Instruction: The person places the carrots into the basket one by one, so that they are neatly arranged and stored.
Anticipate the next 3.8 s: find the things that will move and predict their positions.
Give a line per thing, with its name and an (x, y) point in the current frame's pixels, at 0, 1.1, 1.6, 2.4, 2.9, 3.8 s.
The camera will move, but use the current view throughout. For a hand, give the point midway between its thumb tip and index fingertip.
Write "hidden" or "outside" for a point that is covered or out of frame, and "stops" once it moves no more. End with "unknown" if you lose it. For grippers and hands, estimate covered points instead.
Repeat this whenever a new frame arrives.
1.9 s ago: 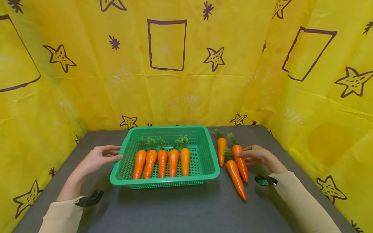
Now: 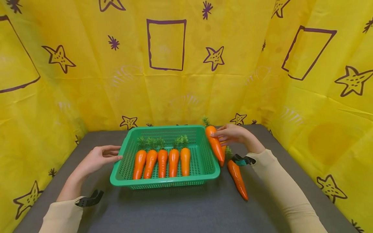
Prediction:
orange toy carrot with green leaves: (215, 142) (193, 149) (190, 154) (191, 156) (192, 157) (197, 160)
right hand: (212, 134) (188, 143) (185, 148) (186, 151) (188, 149) (194, 144)

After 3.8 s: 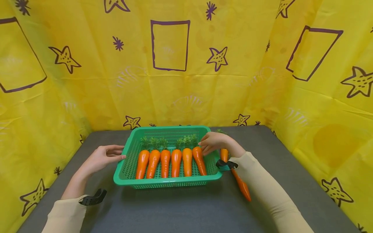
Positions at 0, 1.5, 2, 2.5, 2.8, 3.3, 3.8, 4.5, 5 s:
orange toy carrot with green leaves: (241, 182) (241, 182) (241, 182) (239, 176) (238, 176) (238, 178) (237, 174) (235, 159) (226, 150)
right hand: (197, 145) (231, 149) (239, 160) (236, 167) (235, 169) (234, 169) (234, 164) (230, 148) (221, 141)

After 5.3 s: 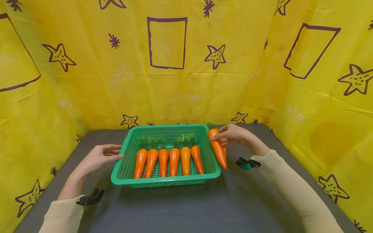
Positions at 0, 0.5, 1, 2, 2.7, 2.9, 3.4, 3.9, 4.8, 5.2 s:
orange toy carrot with green leaves: (217, 147) (205, 145) (191, 146) (173, 155) (168, 160) stops
right hand: (212, 137) (200, 135) (186, 138) (168, 148) (166, 151) (166, 153) (166, 153) (172, 147) (210, 129) (224, 131)

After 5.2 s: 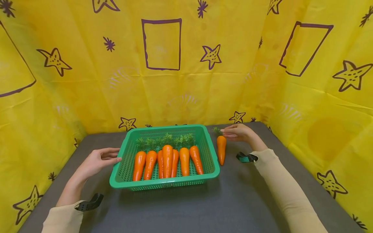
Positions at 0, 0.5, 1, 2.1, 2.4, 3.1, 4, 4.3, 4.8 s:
light orange toy carrot with green leaves: (221, 149) (221, 149) (220, 149) (220, 150) (220, 149) (221, 143) (215, 139) (208, 139) (196, 142)
right hand: (221, 130) (224, 136) (220, 140) (220, 141) (220, 140) (220, 134) (212, 128) (205, 128) (193, 131)

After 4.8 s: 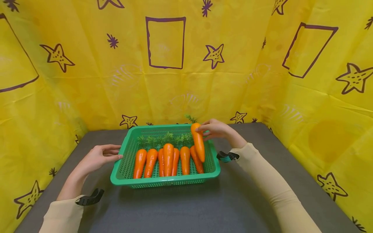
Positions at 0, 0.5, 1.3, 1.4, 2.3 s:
light orange toy carrot with green leaves: (198, 141) (187, 147) (181, 156) (180, 157) (180, 159)
right hand: (195, 131) (183, 137) (177, 149) (176, 150) (182, 145)

